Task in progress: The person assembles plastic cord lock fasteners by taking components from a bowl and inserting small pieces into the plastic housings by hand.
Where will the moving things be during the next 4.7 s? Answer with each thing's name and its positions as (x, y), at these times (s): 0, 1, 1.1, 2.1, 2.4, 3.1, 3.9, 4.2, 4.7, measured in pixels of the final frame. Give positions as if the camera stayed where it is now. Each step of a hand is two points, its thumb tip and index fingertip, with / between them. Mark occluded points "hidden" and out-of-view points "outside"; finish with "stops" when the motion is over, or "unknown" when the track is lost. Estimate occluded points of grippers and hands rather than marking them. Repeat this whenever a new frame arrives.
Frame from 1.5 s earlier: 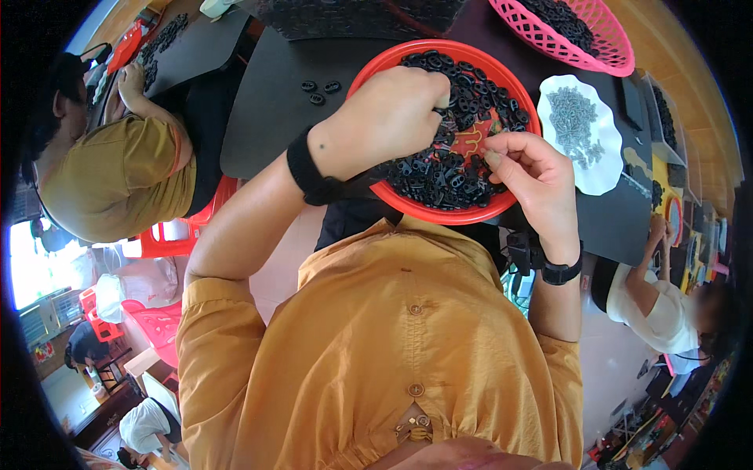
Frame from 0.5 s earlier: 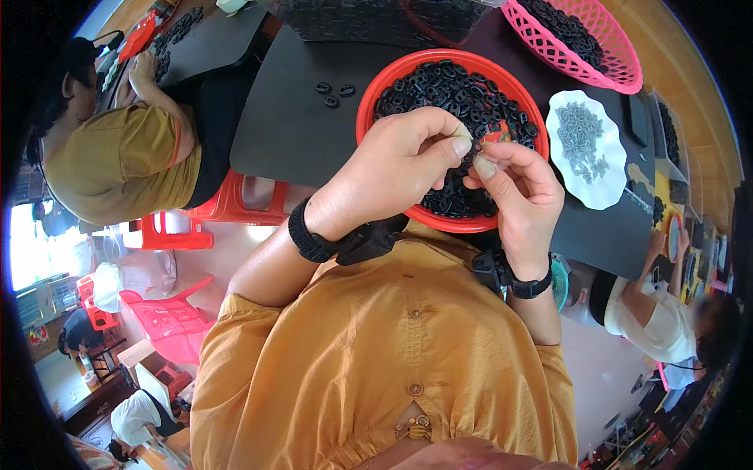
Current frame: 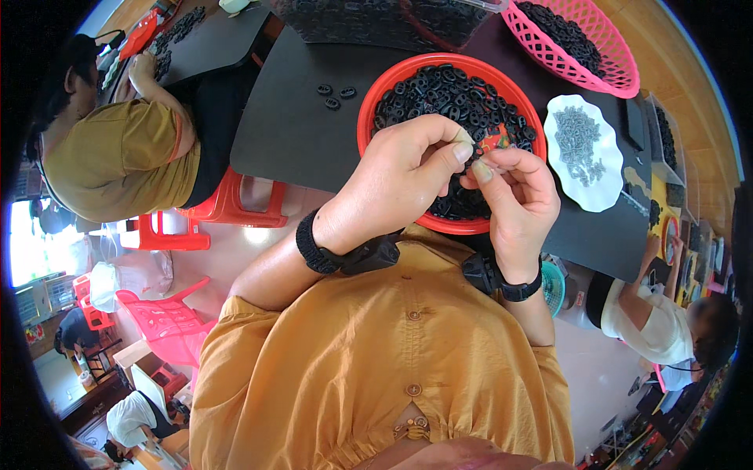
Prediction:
black plastic cord lock plunger: (475, 157) (472, 155) (473, 153) (503, 148) (504, 149) (498, 148) (478, 143) (468, 145) (463, 144)
black oval cord lock housing: hidden hidden hidden hidden hidden (482, 140) (463, 153) (460, 154) (457, 142)
left hand: (465, 149)/(466, 151) (456, 141)/(456, 136) (457, 141)/(457, 136) (437, 137)/(443, 131) (444, 149)/(453, 140) (476, 141)/(489, 139) (456, 160)/(457, 145) (451, 163)/(454, 144) (443, 147)/(443, 134)
right hand: (481, 171)/(491, 154) (473, 165)/(474, 138) (472, 163)/(473, 138) (515, 149)/(510, 135) (515, 148)/(509, 136) (509, 155)/(499, 136) (490, 150)/(489, 131) (481, 150)/(480, 135) (465, 159)/(467, 136)

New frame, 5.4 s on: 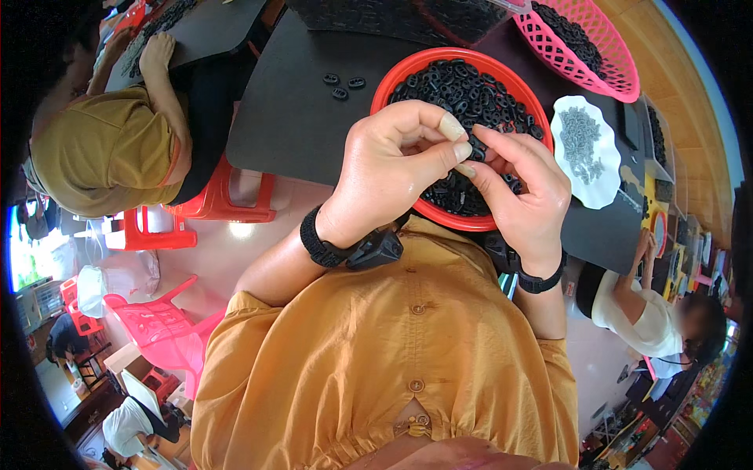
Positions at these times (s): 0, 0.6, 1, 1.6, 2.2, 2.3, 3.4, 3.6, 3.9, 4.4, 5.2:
black oval cord lock housing: (476, 148) (476, 168) hidden hidden hidden hidden hidden hidden hidden hidden hidden
black plastic cord lock plunger: hidden hidden hidden hidden (509, 148) (509, 150) (497, 135) (503, 125) (499, 123) (503, 131) (499, 127)
left hand: (461, 148)/(458, 130) (464, 157)/(449, 147) (468, 149)/(463, 132) (458, 137)/(456, 125) (450, 119)/(447, 107) (448, 117)/(445, 105) (489, 115)/(489, 109) (489, 117)/(492, 108) (485, 119)/(486, 105) (486, 132)/(488, 109) (480, 133)/(484, 119)
right hand: (471, 167)/(481, 132) (477, 174)/(482, 155) (588, 60)/(589, 36) (522, 129)/(518, 125) (522, 146)/(523, 141) (522, 149)/(523, 143) (506, 143)/(498, 132) (509, 140)/(504, 130) (504, 140)/(501, 131) (511, 141)/(506, 131) (503, 139)/(501, 129)

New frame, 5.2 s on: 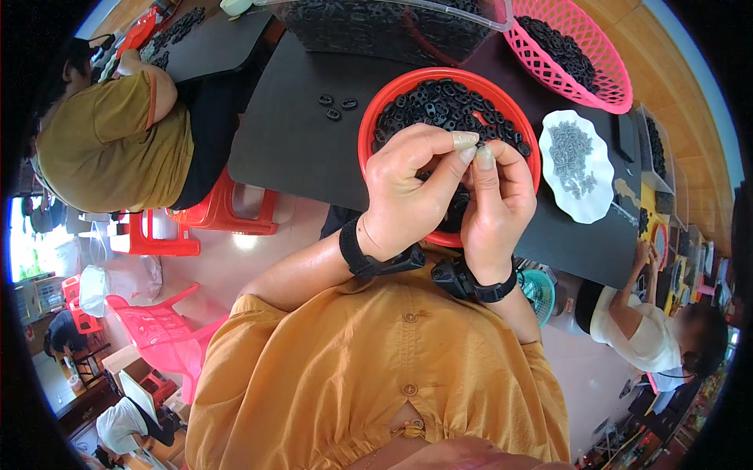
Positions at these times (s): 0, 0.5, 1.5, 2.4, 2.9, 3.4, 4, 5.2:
black plastic cord lock plunger: (481, 145) (470, 137) (503, 163) (492, 155) (475, 157) (467, 157) (465, 159) hidden
black oval cord lock housing: hidden hidden (431, 142) (459, 154) (461, 164) (458, 160) (457, 178) (457, 168)
left hand: (463, 152)/(466, 138) (440, 140)/(465, 127) (428, 151)/(431, 137) (455, 164)/(465, 148) (452, 169)/(457, 159) (445, 162)/(454, 143) (443, 178)/(446, 164) (436, 166)/(438, 153)
right hand: (485, 157)/(483, 147) (468, 150)/(477, 129) (493, 166)/(490, 143) (496, 164)/(481, 137) (482, 164)/(475, 145) (473, 164)/(472, 144) (476, 163)/(472, 146) (455, 184)/(462, 153)

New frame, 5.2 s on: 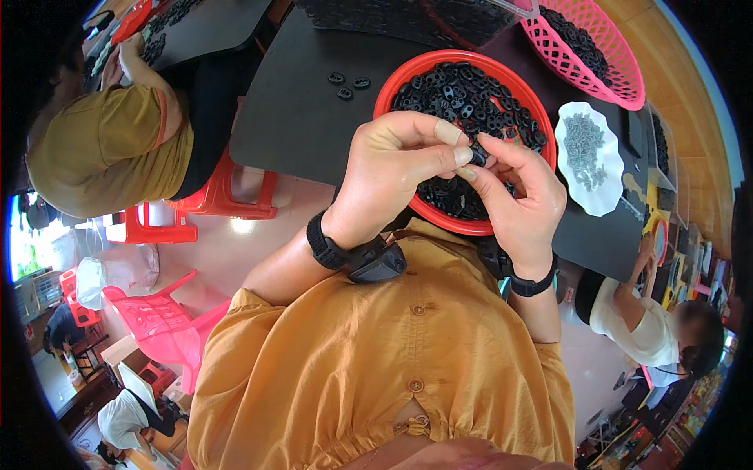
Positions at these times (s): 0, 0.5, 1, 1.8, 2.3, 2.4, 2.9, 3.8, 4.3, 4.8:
black plastic cord lock plunger: hidden hidden hidden hidden hidden hidden (510, 151) (493, 146) hidden hidden
left hand: (457, 151)/(459, 137) (464, 149)/(467, 136) (450, 128)/(462, 111) (453, 124)/(463, 113) (450, 121)/(460, 113) (443, 111)/(452, 101) (449, 135)/(453, 126) (473, 153)/(482, 121) (469, 142)/(480, 132) (457, 134)/(471, 141)
right hand: (473, 170)/(483, 138) (475, 173)/(485, 150) (572, 78)/(574, 60) (514, 102)/(511, 98) (524, 148)/(526, 145) (525, 148)/(527, 144) (521, 157)/(521, 149) (510, 150)/(496, 139) (497, 147)/(487, 134) (486, 143)/(480, 137)

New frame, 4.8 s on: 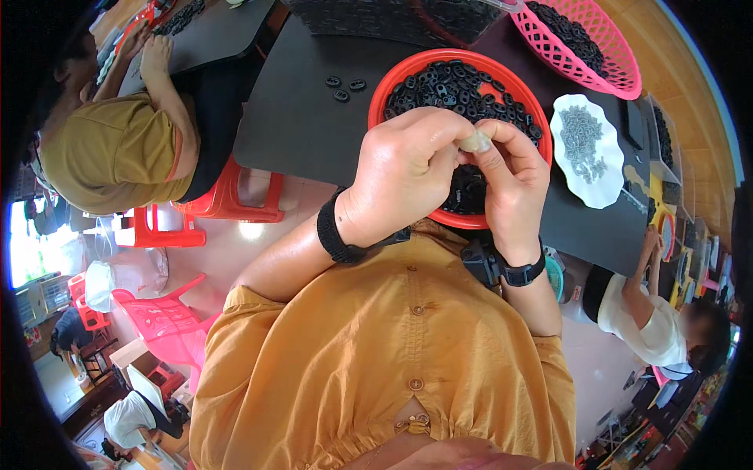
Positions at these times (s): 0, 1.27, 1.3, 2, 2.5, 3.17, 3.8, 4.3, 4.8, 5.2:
black plastic cord lock plunger: hidden (512, 156) (513, 155) (506, 139) (515, 130) (517, 134) (513, 135) (506, 130) (501, 126) (484, 130)
black oval cord lock housing: hidden hidden hidden (469, 110) (493, 137) (490, 120) (489, 137) (489, 138) (484, 136) (478, 141)
left hand: (450, 130)/(464, 136) (455, 103)/(461, 89) (452, 104)/(458, 90) (466, 105)/(468, 105) (482, 140)/(486, 122) (479, 123)/(488, 118) (481, 142)/(492, 121) (479, 145)/(482, 124) (468, 139)/(474, 120) (466, 143)/(469, 126)
right hand: (479, 138)/(473, 132) (525, 157)/(516, 143) (524, 157)/(515, 143) (517, 143)/(511, 128) (526, 135)/(519, 118) (527, 140)/(520, 123) (526, 140)/(521, 125) (518, 133)/(511, 119) (511, 130)/(509, 114) (494, 138)/(491, 121)

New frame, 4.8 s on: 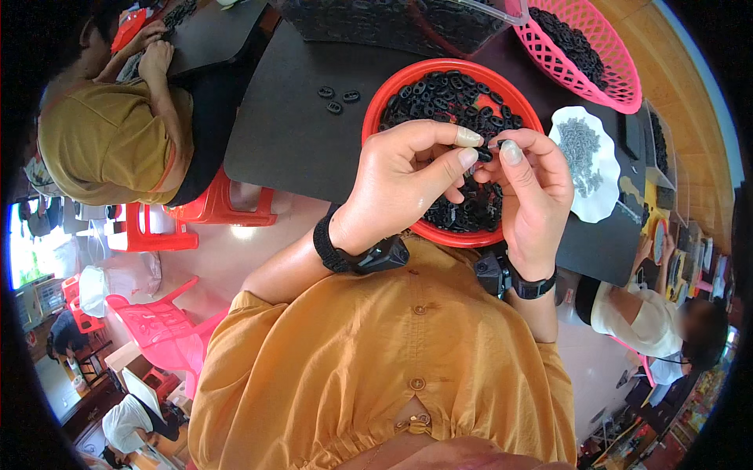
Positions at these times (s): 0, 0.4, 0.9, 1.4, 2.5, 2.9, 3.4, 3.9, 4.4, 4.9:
black plastic cord lock plunger: (500, 145) (482, 147) (475, 144) hidden hidden hidden hidden hidden hidden hidden
black oval cord lock housing: (482, 154) (475, 158) (469, 145) (474, 156) hidden hidden hidden hidden hidden hidden
small black plastic cord lock piece: hidden hidden hidden hidden hidden (503, 151) (480, 142) (468, 135) (466, 129) (463, 124)
left hand: (466, 156)/(473, 137) (463, 161)/(467, 142) (457, 153)/(457, 137) (462, 150)/(456, 135) (448, 140)/(450, 123) (449, 145)/(454, 128) (467, 141)/(475, 133) (459, 132)/(470, 120) (455, 128)/(467, 114) (455, 124)/(462, 112)
right hand: (510, 149)/(508, 131) (492, 157)/(490, 139) (479, 160)/(481, 137) (472, 171)/(481, 147) (521, 121)/(517, 119) (516, 153)/(520, 148) (487, 160)/(497, 155) (500, 175)/(502, 172) (494, 179)/(499, 178) (492, 177)/(493, 173)

